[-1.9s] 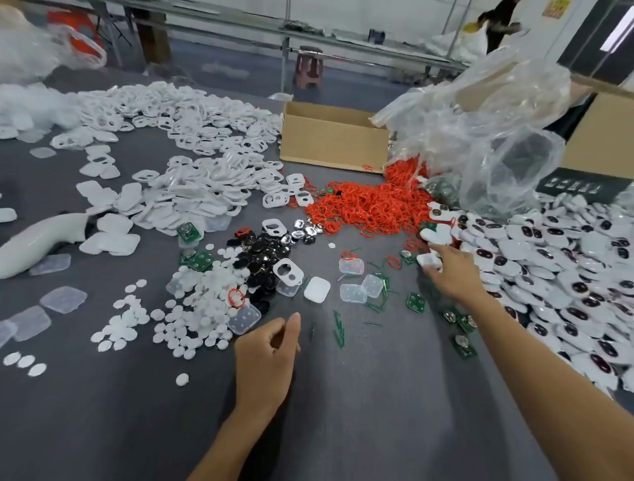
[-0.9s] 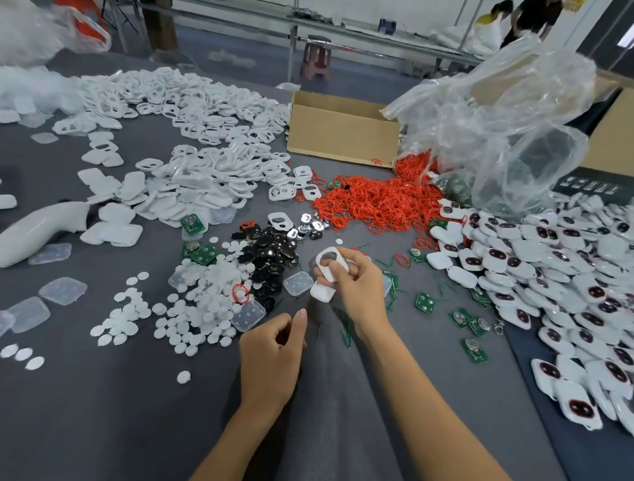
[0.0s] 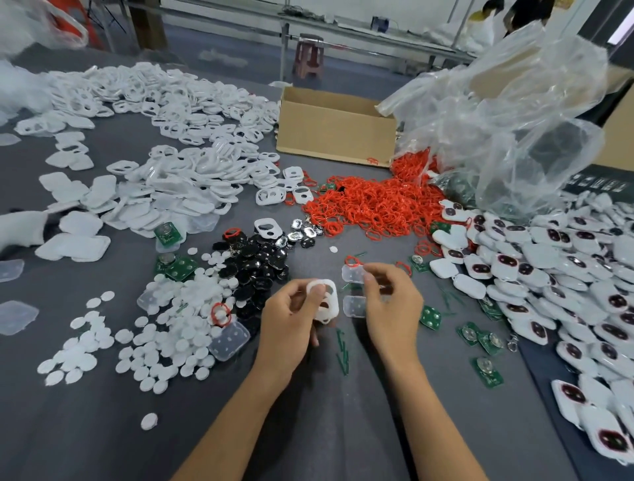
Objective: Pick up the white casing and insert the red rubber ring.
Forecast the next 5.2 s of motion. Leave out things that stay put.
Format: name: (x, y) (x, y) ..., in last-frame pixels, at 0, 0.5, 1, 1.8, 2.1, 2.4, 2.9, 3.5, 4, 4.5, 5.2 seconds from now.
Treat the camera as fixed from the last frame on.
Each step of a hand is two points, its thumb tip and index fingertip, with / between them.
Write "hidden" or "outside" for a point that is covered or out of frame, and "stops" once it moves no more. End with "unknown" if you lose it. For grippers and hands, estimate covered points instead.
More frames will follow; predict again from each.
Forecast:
white casing with openings: (323, 300) (325, 305) (331, 314) (328, 309) (342, 305) (341, 305) (339, 303) (337, 304) (347, 304) (341, 303) (341, 307)
red rubber ring: (353, 263) (362, 253) (346, 288) (344, 291) (346, 294) (342, 295) (340, 290) (340, 292) (352, 297) (346, 293) (342, 296)
left hand: (320, 285)/(325, 286) (326, 289)/(332, 280) (342, 292)/(345, 287) (338, 292)/(342, 290) (350, 307)/(346, 286) (348, 304)/(352, 286) (347, 296)/(355, 286) (337, 289)/(350, 280) (346, 296)/(360, 286) (339, 289)/(353, 288) (333, 287)/(352, 291)
right hand: (367, 275)/(362, 269) (361, 259)/(359, 258) (352, 288)/(347, 281) (347, 291)/(346, 289) (357, 286)/(351, 283) (351, 288)/(347, 285) (353, 286)/(346, 284) (347, 291)/(347, 280) (358, 299)/(345, 278) (358, 287)/(357, 286) (353, 289)/(347, 289)

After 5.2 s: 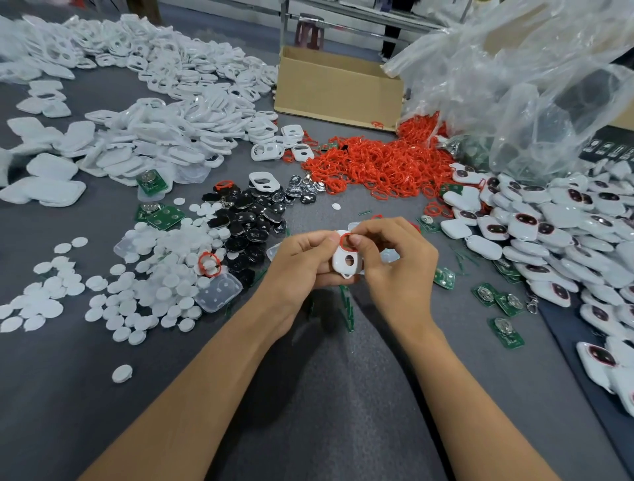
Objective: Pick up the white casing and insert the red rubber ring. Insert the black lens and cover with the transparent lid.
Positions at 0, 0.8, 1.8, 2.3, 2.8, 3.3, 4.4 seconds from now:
white casing with openings: (346, 255) (345, 255) (342, 262) (340, 248) hidden hidden (329, 249)
red rubber ring: (348, 243) (348, 245) (344, 257) hidden hidden hidden hidden
left hand: (337, 236)/(358, 239) (343, 239)/(356, 240) (338, 249)/(352, 250) (344, 252)/(347, 228) (319, 261)/(320, 279) (318, 256)/(325, 270) (326, 252)/(335, 236)
right hand: (359, 238)/(353, 237) (360, 238)/(355, 239) (347, 251)/(341, 240) (360, 228)/(346, 249) (273, 212)/(258, 207) (277, 212)/(276, 214) (331, 238)/(332, 231)

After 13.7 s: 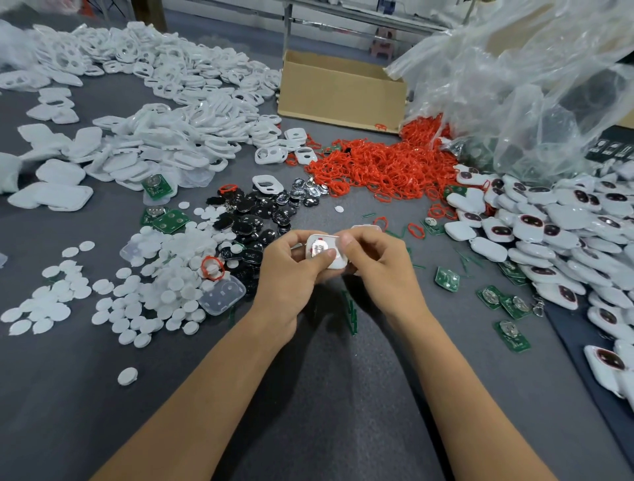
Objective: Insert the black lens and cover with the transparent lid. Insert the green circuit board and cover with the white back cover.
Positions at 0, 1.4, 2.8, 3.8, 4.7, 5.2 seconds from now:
transparent lid: hidden (389, 256) (333, 248) (325, 246) (332, 251) (326, 253)
left hand: (323, 261)/(317, 245) (323, 258)/(323, 240) (343, 271)/(338, 235) (319, 246)/(327, 233) (329, 248)/(340, 240) (320, 250)/(331, 242)
right hand: (341, 237)/(333, 243) (404, 259)/(391, 235) (344, 241)/(346, 237) (364, 231)/(360, 224) (342, 246)/(335, 247) (341, 241)/(332, 244)

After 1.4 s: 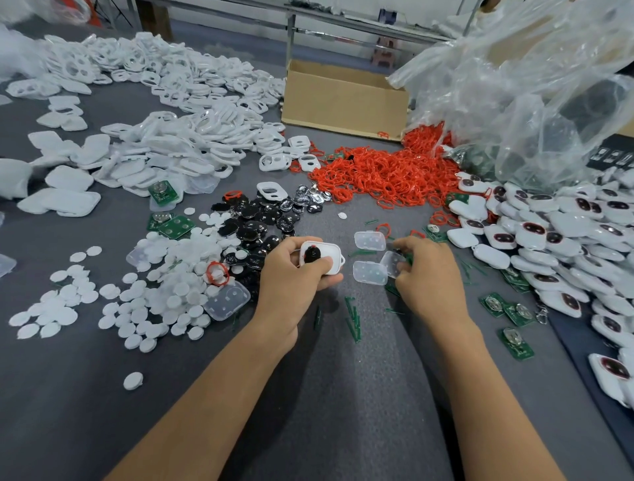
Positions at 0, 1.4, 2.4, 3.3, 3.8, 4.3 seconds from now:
white casing with openings: (322, 258) (335, 257) (329, 253) (336, 259) (329, 260) (328, 259)
black lens: (312, 255) (328, 258) (319, 252) hidden hidden hidden
transparent lid: (391, 263) (336, 255) (329, 252) (336, 258) (329, 259) (328, 258)
left hand: (326, 264)/(326, 246) (346, 278)/(341, 242) (322, 252)/(330, 239) (332, 255)/(343, 247) (323, 256)/(334, 249) (331, 254)/(330, 246)
right hand: (407, 265)/(393, 242) (347, 247)/(349, 244) (367, 238)/(363, 231) (345, 253)/(338, 253) (344, 247)/(335, 251) (455, 285)/(445, 276)

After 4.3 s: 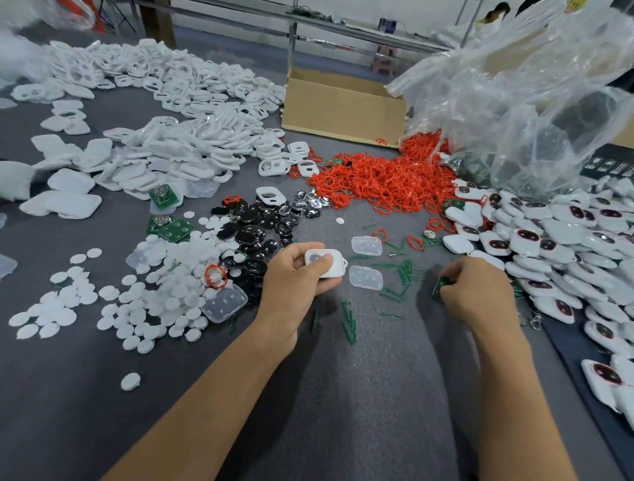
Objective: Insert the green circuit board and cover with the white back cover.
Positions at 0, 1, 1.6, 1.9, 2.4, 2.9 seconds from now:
green circuit board: (441, 289) (365, 264) (362, 276) (361, 277) (350, 250) (333, 268)
left hand: (328, 258)/(327, 250) (313, 243)/(332, 247) (307, 238)/(328, 247) (308, 238)/(328, 248) (313, 241)/(336, 250) (321, 253)/(341, 252)
right hand: (450, 290)/(440, 281) (370, 274)/(361, 254) (377, 279)/(365, 267) (374, 276)/(367, 266) (359, 252)/(360, 247) (342, 266)/(343, 261)

